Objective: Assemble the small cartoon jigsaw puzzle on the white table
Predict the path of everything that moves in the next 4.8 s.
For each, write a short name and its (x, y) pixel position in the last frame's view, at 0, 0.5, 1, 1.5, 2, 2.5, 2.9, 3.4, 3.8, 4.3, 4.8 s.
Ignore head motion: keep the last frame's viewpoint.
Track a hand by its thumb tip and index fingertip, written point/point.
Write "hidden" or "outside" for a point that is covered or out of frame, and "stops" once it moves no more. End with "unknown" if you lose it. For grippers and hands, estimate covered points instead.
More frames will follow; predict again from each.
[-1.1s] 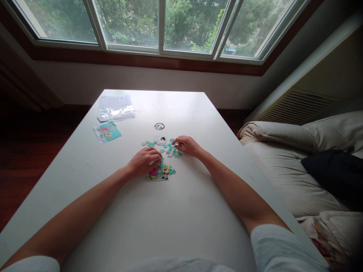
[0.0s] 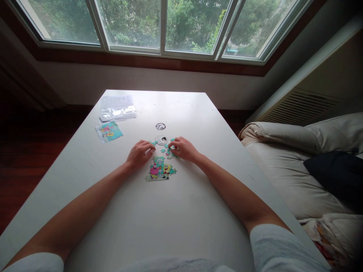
turquoise jigsaw piece: hidden (172, 149) (167, 149) (161, 151) (152, 157) (150, 166) (150, 168) (150, 171) (150, 171) hidden hidden
left hand: (153, 150)/(156, 151) (153, 150)/(156, 152) (156, 150)/(158, 150) (159, 150)/(158, 150) (152, 158)/(154, 155) (147, 169)/(145, 168) (148, 170)/(146, 170) (148, 174)/(146, 174) stops
right hand: (172, 150)/(169, 149) (172, 150)/(171, 149) (167, 150)/(168, 149) (162, 152)/(163, 149) (163, 154)/(162, 153) (160, 167)/(162, 164) (160, 169)/(163, 166) (159, 169)/(165, 168) (160, 171)/(163, 168) (174, 144)/(175, 147) (180, 140)/(181, 142)

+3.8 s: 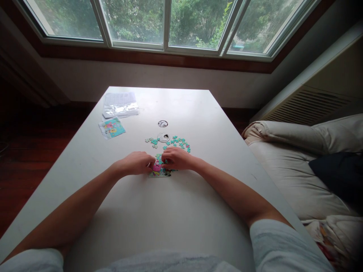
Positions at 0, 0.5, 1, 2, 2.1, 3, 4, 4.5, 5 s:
left hand: (150, 169)/(148, 171) (149, 172)/(146, 171) (149, 170)/(147, 171) (148, 171)/(145, 171) (148, 171)/(146, 170) (152, 158)/(146, 160) stops
right hand: (162, 167)/(166, 165) (177, 141)/(178, 144) (183, 137)/(184, 140) (169, 151)/(172, 149) stops

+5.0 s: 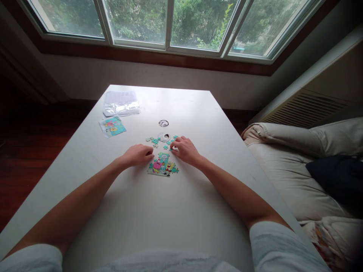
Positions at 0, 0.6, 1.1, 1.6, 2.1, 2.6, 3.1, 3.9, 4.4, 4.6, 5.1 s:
turquoise jigsaw piece: (172, 147) (170, 147) (163, 149) (157, 151) (154, 158) (153, 160) (154, 160) (155, 161) hidden hidden hidden
left hand: (154, 156)/(147, 158) (154, 154)/(148, 157) (162, 149)/(161, 150) (157, 150)/(158, 149) (154, 155)/(156, 157) (153, 158)/(154, 160) (155, 160)/(154, 160) (155, 161)/(156, 161) (159, 155)/(159, 153) stops
right hand: (173, 150)/(172, 149) (173, 149)/(171, 150) (165, 151)/(165, 146) (165, 153)/(167, 153) (164, 161)/(165, 158) stops

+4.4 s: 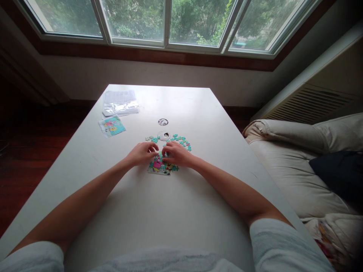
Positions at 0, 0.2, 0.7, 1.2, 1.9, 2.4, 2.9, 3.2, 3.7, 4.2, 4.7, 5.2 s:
turquoise jigsaw piece: hidden hidden hidden hidden (185, 140) (186, 142) (185, 139) (175, 139) (164, 148) (157, 152) (155, 157) (155, 157)
right hand: (163, 160)/(163, 156) (163, 160)/(163, 156) (163, 160)/(164, 156) (163, 160)/(164, 156) (184, 140)/(187, 139) (188, 144)/(188, 143) (188, 143)/(184, 140) (175, 141)/(174, 138) (166, 153)/(165, 146) (167, 152)/(166, 150) (166, 156)/(164, 155) (166, 156)/(164, 157)

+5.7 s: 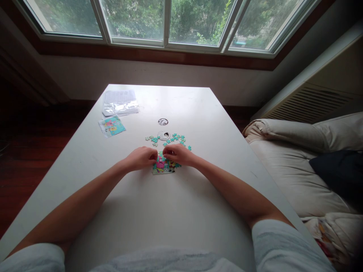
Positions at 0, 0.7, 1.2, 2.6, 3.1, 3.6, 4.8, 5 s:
turquoise jigsaw piece: hidden hidden hidden hidden hidden (168, 146) (172, 160) (170, 161)
left hand: (155, 161)/(155, 162) (154, 168)/(153, 168) (149, 145)/(153, 140) (147, 145)/(149, 146) (148, 147)/(148, 147) (155, 148)/(153, 148) (158, 166)/(154, 164) (158, 165)/(153, 164)
right hand: (166, 156)/(165, 157) (171, 143)/(171, 144) (171, 143)/(171, 144) (171, 145)/(170, 146) (171, 145)/(170, 146) (169, 146)/(169, 147) (174, 162)/(175, 162) (173, 162)/(174, 163)

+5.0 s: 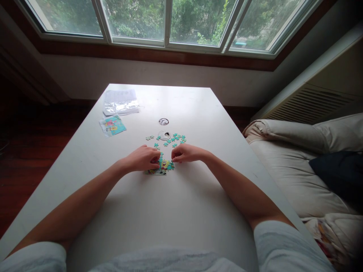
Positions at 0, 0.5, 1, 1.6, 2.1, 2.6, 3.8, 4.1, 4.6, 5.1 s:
left hand: (159, 165)/(154, 163) (159, 165)/(154, 163) (159, 165)/(154, 163) (160, 160)/(156, 161) (158, 150)/(160, 140) (158, 149)/(163, 139) (149, 142)/(153, 142) (153, 145)/(156, 146) stops
right hand: (174, 162)/(175, 163) (174, 161)/(174, 162) (174, 161)/(176, 161) (184, 134)/(180, 134) (179, 141)/(170, 138) (175, 141)/(169, 138) (185, 151)/(188, 150) (175, 152)/(173, 149) (176, 150)/(172, 148) (172, 153)/(172, 149)

